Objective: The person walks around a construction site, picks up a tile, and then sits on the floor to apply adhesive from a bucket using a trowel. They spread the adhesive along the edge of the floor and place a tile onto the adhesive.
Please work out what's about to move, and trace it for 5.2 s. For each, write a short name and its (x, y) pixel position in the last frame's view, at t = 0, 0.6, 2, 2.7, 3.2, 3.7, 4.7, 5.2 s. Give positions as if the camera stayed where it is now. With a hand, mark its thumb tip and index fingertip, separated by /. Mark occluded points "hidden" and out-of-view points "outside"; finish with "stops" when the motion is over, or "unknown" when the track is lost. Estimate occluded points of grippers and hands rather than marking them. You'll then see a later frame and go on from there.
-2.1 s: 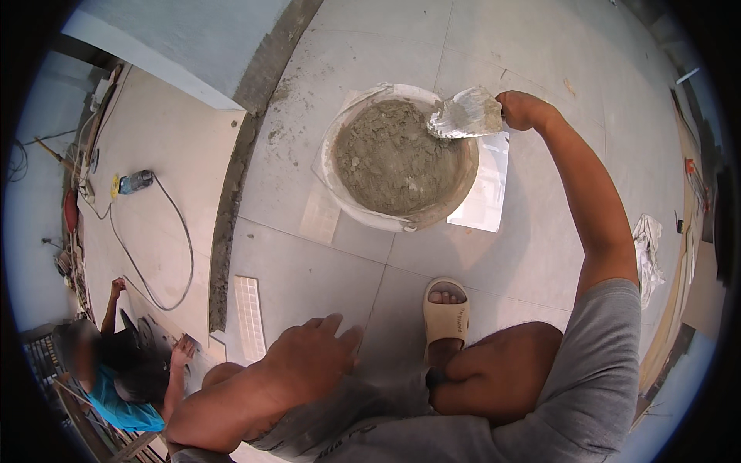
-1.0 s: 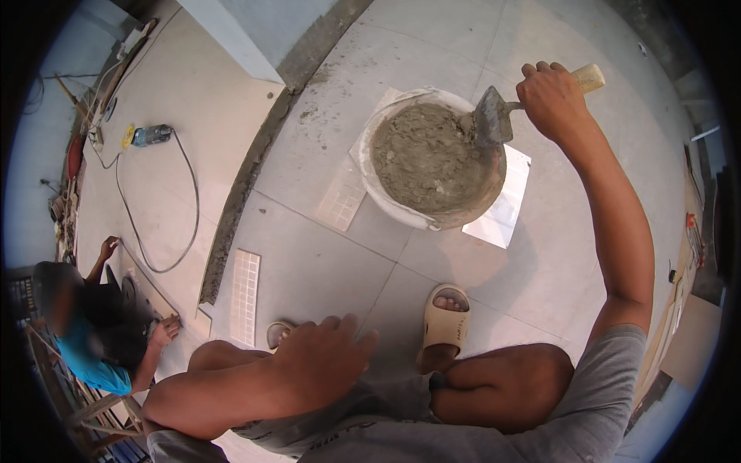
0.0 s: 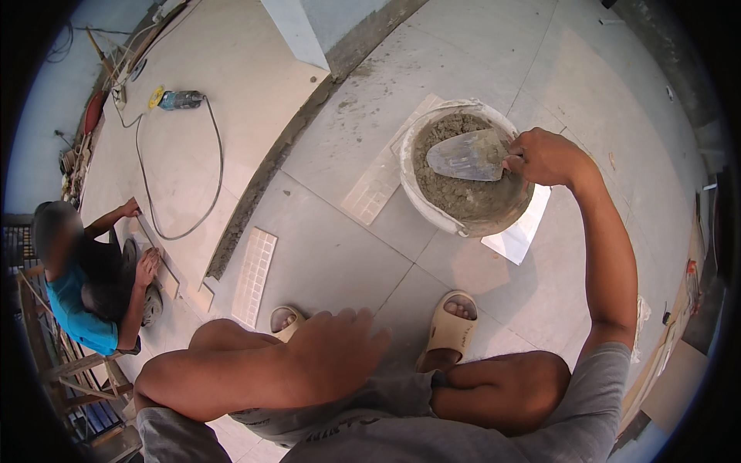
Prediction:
metal trowel with wooden handle: (486, 155) (475, 150) (502, 141) (505, 130) (501, 136) (506, 135) (454, 127) (477, 133)
left hand: (367, 363)/(377, 332) (369, 363)/(380, 340) (373, 363)/(383, 340) (367, 368)/(361, 350) (374, 356)/(371, 326) (361, 369)/(356, 359) (344, 389)/(343, 373) (349, 366)/(350, 350)
right hand: (511, 155)/(521, 157) (497, 155)/(511, 159) (542, 172)/(547, 160) (551, 163)/(553, 150) (540, 168)/(547, 157) (552, 167)/(565, 164) (510, 163)/(518, 149) (519, 164)/(528, 152)

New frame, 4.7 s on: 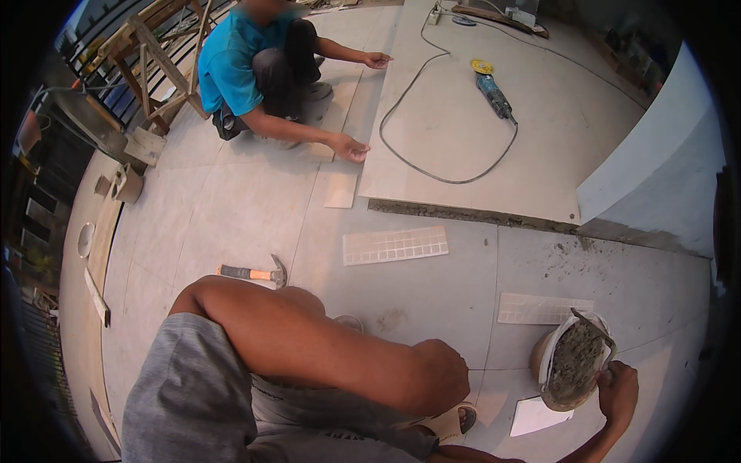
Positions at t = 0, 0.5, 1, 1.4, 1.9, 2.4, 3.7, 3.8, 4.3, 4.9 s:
metal trowel with wooden handle: (604, 338) (603, 351) (603, 345) (600, 342) (599, 344) (600, 344) (599, 261) (589, 255) (563, 269) hidden
left hand: (427, 400)/(434, 389) (438, 388)/(446, 379) (439, 380)/(442, 376) (437, 385)/(442, 381) (438, 384)/(441, 380) (430, 396)/(446, 381) (552, 440)/(565, 425) (523, 443)/(540, 429) (505, 438)/(527, 419) (645, 416)/(648, 392)
right hand: (603, 380)/(610, 377) (599, 385)/(607, 384) (595, 383)/(605, 380) (595, 380)/(605, 379) (592, 381)/(602, 379) (592, 381)/(602, 380) (613, 305)/(627, 303) (598, 301)/(611, 301) (576, 306)/(589, 304) (566, 334)/(577, 334)

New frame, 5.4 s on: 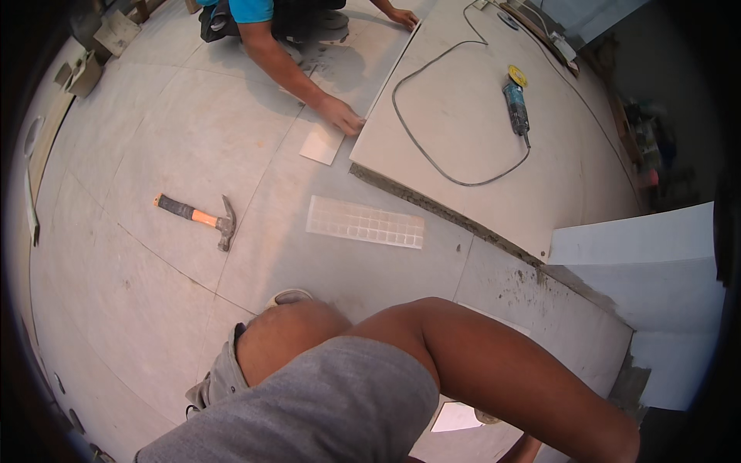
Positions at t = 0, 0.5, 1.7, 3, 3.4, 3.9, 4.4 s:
metal trowel with wooden handle: hidden hidden (564, 398) (560, 376) stops
left hand: outside/(574, 461) outside/(559, 461) (608, 216)/(596, 199) (361, 160)/(366, 162) (335, 149)/(344, 148) (335, 142)/(346, 139) (345, 134)/(345, 136)
right hand: (505, 378)/(513, 379) (503, 378)/(510, 378) (544, 431)/(550, 430) (544, 414)/(552, 412) stops

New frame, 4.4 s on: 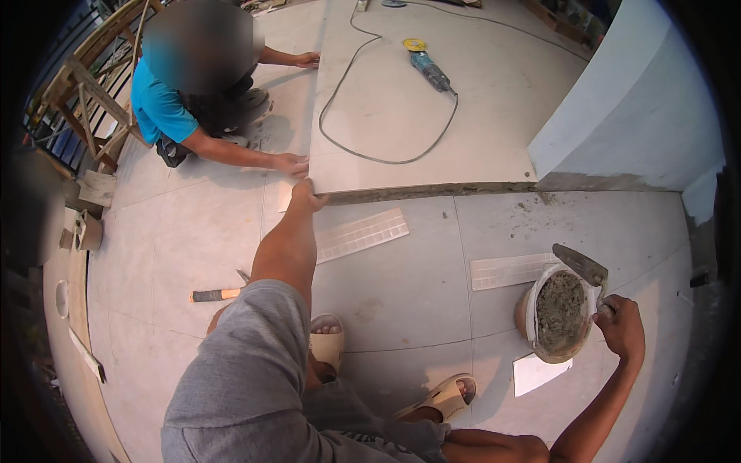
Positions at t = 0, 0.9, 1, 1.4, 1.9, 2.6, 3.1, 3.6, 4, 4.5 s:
metal trowel with wooden handle: (594, 273) (606, 316) (603, 311) (584, 313) (579, 302) (583, 308) (584, 305) (582, 303) (584, 313) (581, 304)
left hand: (308, 178)/(311, 180) (302, 178)/(315, 178) (309, 179)/(324, 180) (326, 176)/(343, 178) (325, 176)/(345, 179) (329, 176)/(346, 181) (329, 177)/(346, 184) (330, 176)/(348, 182) stops
right hand: (599, 320)/(608, 315) (599, 348)/(605, 343) (597, 343)/(601, 339) (581, 337)/(583, 339) (576, 328)/(579, 328) (584, 339)/(588, 336) (585, 329)/(587, 330) (575, 326)/(585, 322) (580, 336)/(585, 340) (572, 325)/(586, 317)

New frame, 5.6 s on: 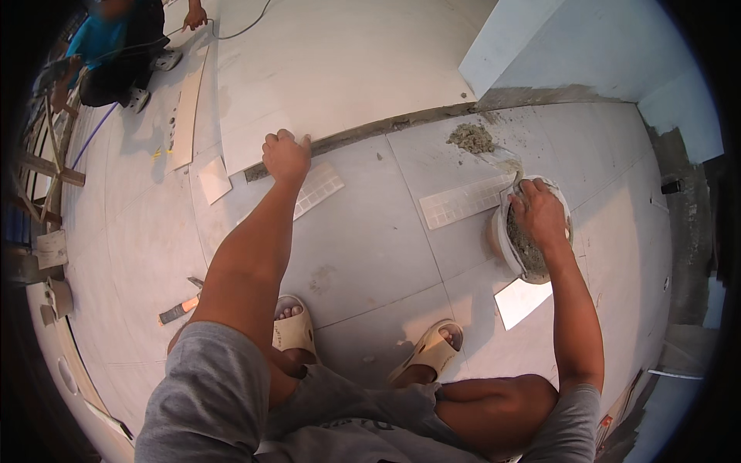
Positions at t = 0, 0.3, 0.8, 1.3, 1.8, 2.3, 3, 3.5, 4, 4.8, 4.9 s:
metal trowel with wooden handle: (498, 157) (417, 148) (376, 124) (486, 117) (551, 228) (550, 225) (541, 220) (561, 219) (474, 156) (400, 137) (397, 124)
left hand: (309, 138)/(289, 137) (314, 143)/(295, 132) (304, 138)/(296, 136) (312, 145)/(298, 140) (295, 145)/(281, 136) (291, 144)/(276, 134) (295, 146)/(280, 138) (303, 146)/(291, 141) (313, 146)/(303, 142) stops
right hand: (517, 200)/(525, 192) (439, 169)/(446, 165) (403, 129)/(401, 129) (499, 156)/(509, 151) (550, 254)/(557, 258) (552, 248)/(561, 251) (544, 241)/(549, 240) (563, 246)/(569, 240) (490, 182)/(497, 171) (422, 153)/(432, 151) (418, 140)/(428, 138)

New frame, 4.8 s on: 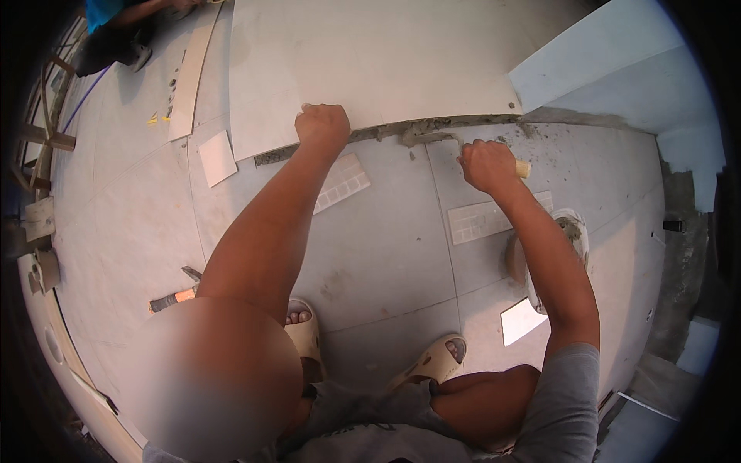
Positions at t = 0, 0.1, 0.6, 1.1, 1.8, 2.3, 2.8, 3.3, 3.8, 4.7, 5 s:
metal trowel with wooden handle: (442, 138) (443, 124) (474, 118) (471, 122) (476, 122) (597, 260) (575, 266) (575, 257) (587, 261) (487, 116) (574, 169)
left hand: (344, 129)/(330, 127) (345, 130)/(330, 127) (345, 129)/(330, 124) (349, 128)/(332, 123) (347, 129)/(329, 125) (332, 124)/(311, 118) (327, 123)/(306, 117) (327, 122)/(306, 113) (334, 126)/(313, 120) (348, 133)/(330, 132) (344, 131)/(324, 128)
right hand: (464, 162)/(475, 161) (463, 146)/(473, 146) (488, 146)/(499, 144) (483, 147)/(492, 148) (493, 155)/(505, 155) (592, 294)/(595, 296) (573, 293)/(574, 295) (570, 283)/(573, 283) (577, 289)/(585, 286) (503, 137)/(512, 137) (582, 210)/(592, 207)

